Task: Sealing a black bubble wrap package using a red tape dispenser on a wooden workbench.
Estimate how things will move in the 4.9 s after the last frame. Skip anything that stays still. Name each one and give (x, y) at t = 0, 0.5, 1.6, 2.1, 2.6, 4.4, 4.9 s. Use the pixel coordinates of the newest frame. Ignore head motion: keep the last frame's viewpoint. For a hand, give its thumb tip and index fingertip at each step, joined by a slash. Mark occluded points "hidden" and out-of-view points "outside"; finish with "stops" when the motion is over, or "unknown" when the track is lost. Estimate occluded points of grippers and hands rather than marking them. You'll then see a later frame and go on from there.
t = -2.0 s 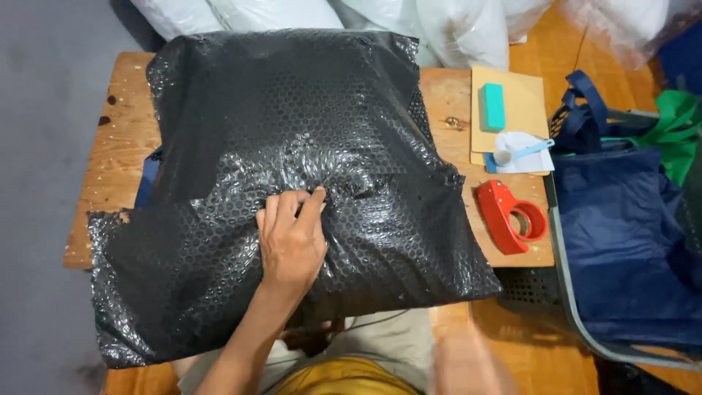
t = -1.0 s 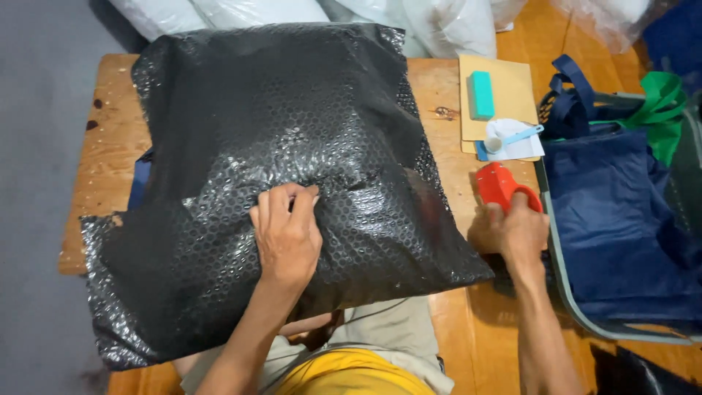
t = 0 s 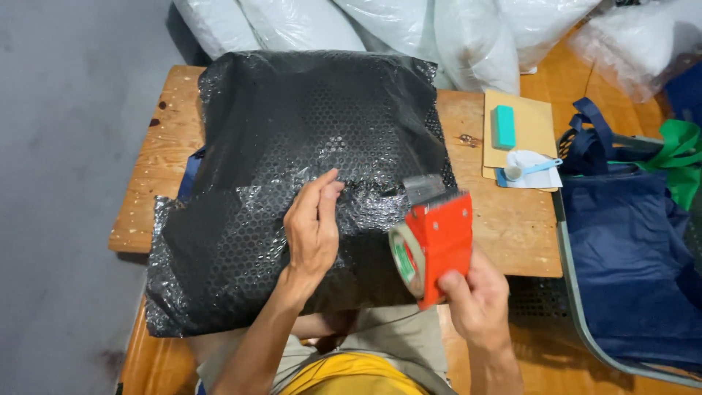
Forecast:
red tape dispenser: (437, 248) (418, 319) (402, 332) (405, 327) (400, 328) (430, 333) (516, 282)
left hand: (330, 192)/(337, 173) (400, 260)/(394, 236) (378, 266)/(366, 237) (379, 261)/(368, 235) (375, 257)/(368, 235) (425, 325)/(432, 301) (470, 359)/(502, 301)
right hand: (444, 269)/(428, 261) (423, 340)/(414, 323) (385, 366)/(404, 349) (387, 361)/(404, 344) (385, 361)/(400, 343) (400, 346)/(420, 334) (487, 291)/(498, 278)

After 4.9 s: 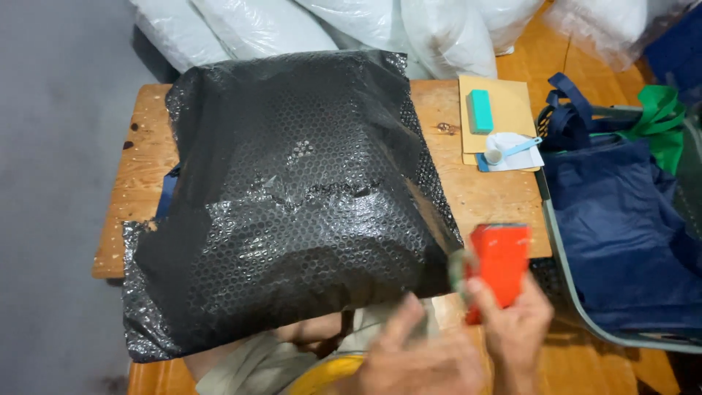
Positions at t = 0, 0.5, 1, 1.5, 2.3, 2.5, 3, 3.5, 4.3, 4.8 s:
red tape dispenser: (496, 267) (510, 207) (511, 218) stops
piece of clear tape: hidden (383, 259) (386, 263) (386, 268) (377, 276) (375, 284) (400, 239) (407, 202) (355, 187) (351, 185)
left hand: (444, 351)/(475, 288) (291, 312)/(359, 237) (299, 303)/(362, 236) (316, 325)/(354, 240) (345, 345)/(345, 234) (354, 345)/(348, 236) (329, 210)/(312, 176) (354, 198)/(348, 184) (346, 187)/(343, 186) (346, 187)/(342, 187)
right hand: (471, 278)/(482, 263) (486, 217)/(513, 223) (439, 249)/(433, 237) (396, 258)/(395, 260) (389, 283)/(392, 283) (384, 300)/(391, 294) (412, 242)/(425, 233) (417, 198)/(423, 190) (359, 184)/(380, 150) (354, 189)/(375, 150)

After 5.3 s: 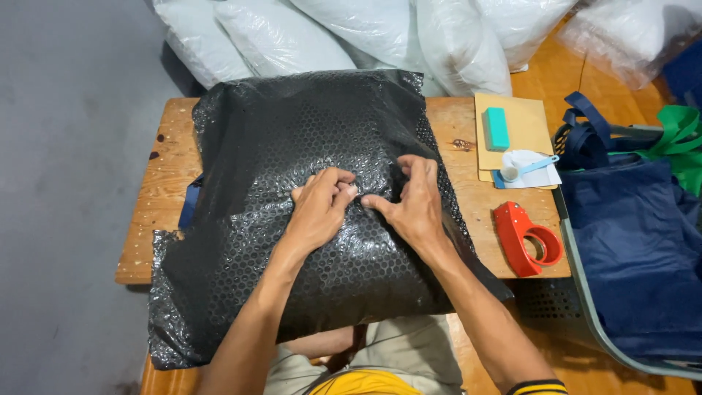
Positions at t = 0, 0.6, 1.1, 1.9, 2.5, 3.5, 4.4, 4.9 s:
red tape dispenser: (525, 238) (525, 238) (525, 238) (525, 238) (525, 238) (518, 228) (428, 315) (386, 335)
left hand: (355, 195)/(354, 182) (361, 211)/(365, 197) (354, 208)/(363, 206) (348, 198)/(360, 190) (326, 189)/(330, 172) (256, 221)/(245, 216) (347, 285)/(372, 274) (343, 286)/(332, 270)
right hand: (363, 203)/(401, 162) (377, 184)/(401, 165) (363, 224)/(391, 173) (339, 259)/(362, 209) (391, 255)/(405, 205) (513, 230)/(541, 221) (447, 342)/(425, 305) (389, 357)/(387, 345)

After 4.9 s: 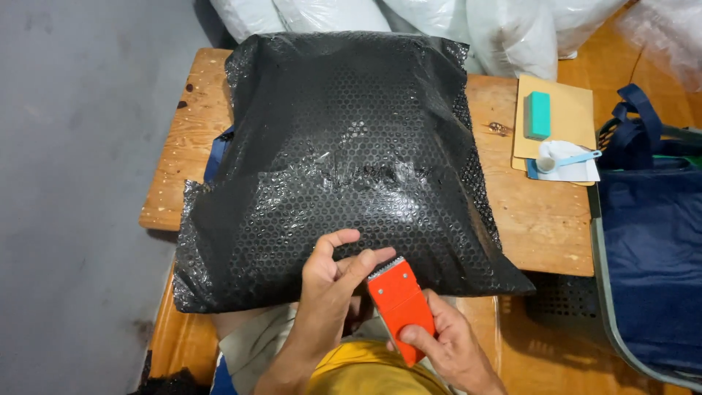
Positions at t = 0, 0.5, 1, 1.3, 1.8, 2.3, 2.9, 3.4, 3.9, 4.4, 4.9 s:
red tape dispenser: (403, 307) (393, 305) (396, 318) (392, 313) (409, 306) (547, 248) (542, 210) (544, 226) stops
piece of clear tape: hidden hidden hidden hidden hidden hidden hidden (400, 273) (364, 274) (348, 264) (388, 152)
left hand: (370, 251)/(358, 235) (363, 247)/(342, 218) (356, 250)/(335, 217) (367, 252)/(339, 214) (400, 288)/(396, 255) (443, 363)/(439, 304) (349, 308)/(381, 242) (316, 310)/(370, 239) (310, 336)/(330, 234) (351, 338)/(317, 244) (288, 182)/(283, 155)
right hand: (404, 327)/(402, 317) (374, 352)/(406, 328) (381, 354)/(395, 331) (379, 346)/(401, 328) (391, 331)/(417, 315) (517, 259)/(545, 261) (522, 216)/(557, 230) (413, 263)/(402, 253) (377, 262)/(376, 264) (357, 271)/(361, 269) (392, 188)/(395, 162)

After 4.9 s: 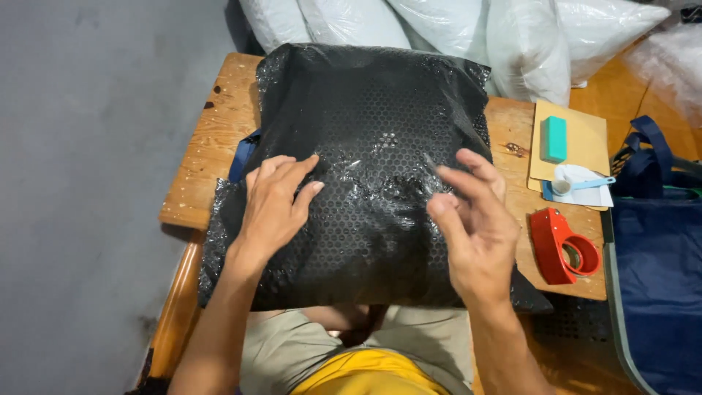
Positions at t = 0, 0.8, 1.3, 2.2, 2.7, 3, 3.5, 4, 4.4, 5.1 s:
piece of clear tape: (430, 165) (340, 175) (325, 167) (326, 173) (326, 178) (323, 177) (322, 177) (322, 177) (322, 177) hidden
left hand: (320, 187)/(317, 160) (315, 181)/(311, 163) (316, 181)/(310, 162) (316, 181)/(308, 163) (316, 182)/(307, 163) (315, 182)/(305, 164) (308, 188)/(300, 168) (309, 188)/(300, 172) (311, 187)/(306, 175) (359, 234)/(339, 178)
right hand: (435, 199)/(439, 174) (370, 176)/(351, 168) (356, 162)/(337, 162) (333, 176)/(335, 173) (331, 182)/(346, 165) (329, 175)/(366, 135) (318, 171)/(357, 133) (322, 199)/(344, 156) (313, 215)/(345, 166) (344, 221)/(384, 165)

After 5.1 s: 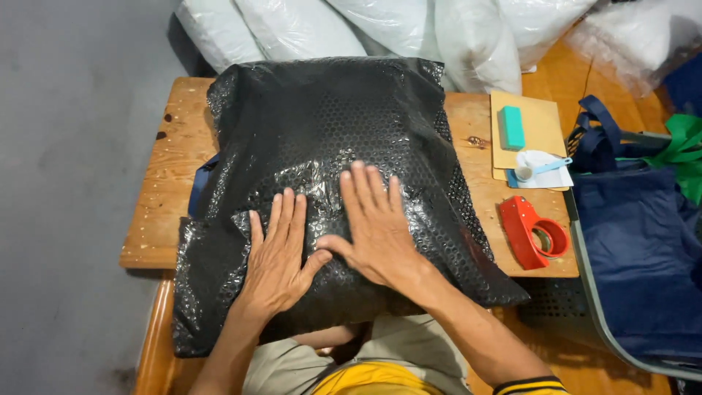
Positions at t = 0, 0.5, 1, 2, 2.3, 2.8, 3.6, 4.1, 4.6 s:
black bubble wrap package: (332, 200) (332, 200) (332, 200) (314, 186) (311, 180) (315, 171) (315, 171) (322, 171) (316, 169)
left hand: (331, 252)/(302, 198) (341, 256)/(303, 197) (322, 311)/(280, 279) (216, 243)/(191, 228) (200, 208)/(177, 187) (285, 167)/(266, 132) (301, 230)/(301, 210) (351, 236)/(356, 226) (358, 242)/(360, 225)
right hand: (313, 243)/(346, 178) (364, 234)/(398, 187) (412, 282)/(439, 219) (455, 162)/(467, 144) (430, 202)/(458, 176) (385, 210)/(394, 166) (366, 239)/(362, 228) (396, 248)/(394, 235) (406, 242)/(421, 224)

